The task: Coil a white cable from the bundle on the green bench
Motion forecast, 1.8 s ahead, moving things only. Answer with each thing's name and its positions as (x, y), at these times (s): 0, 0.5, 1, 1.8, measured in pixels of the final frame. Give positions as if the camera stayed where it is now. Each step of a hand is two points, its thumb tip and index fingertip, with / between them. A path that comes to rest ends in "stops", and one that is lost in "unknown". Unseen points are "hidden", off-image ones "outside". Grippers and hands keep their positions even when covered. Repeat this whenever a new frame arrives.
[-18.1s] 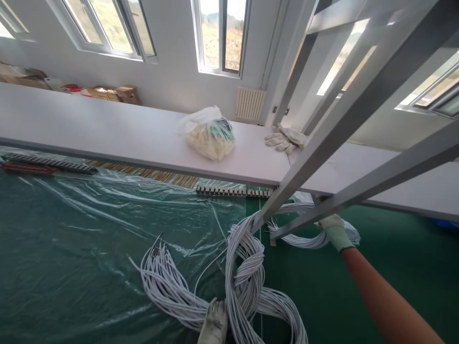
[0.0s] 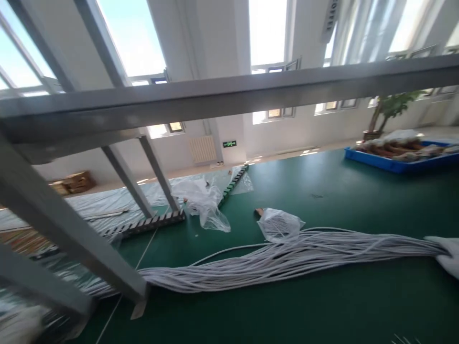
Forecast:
bundle of long white cables: hidden (335, 243) (337, 244) (364, 260)

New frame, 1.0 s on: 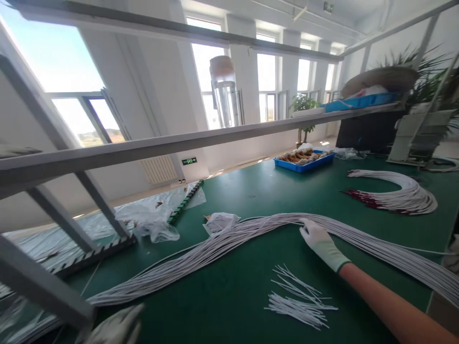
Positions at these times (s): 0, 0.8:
left hand: (153, 310)/(155, 297) (227, 263)/(221, 257)
right hand: (302, 229)/(299, 220) (266, 289)/(255, 277)

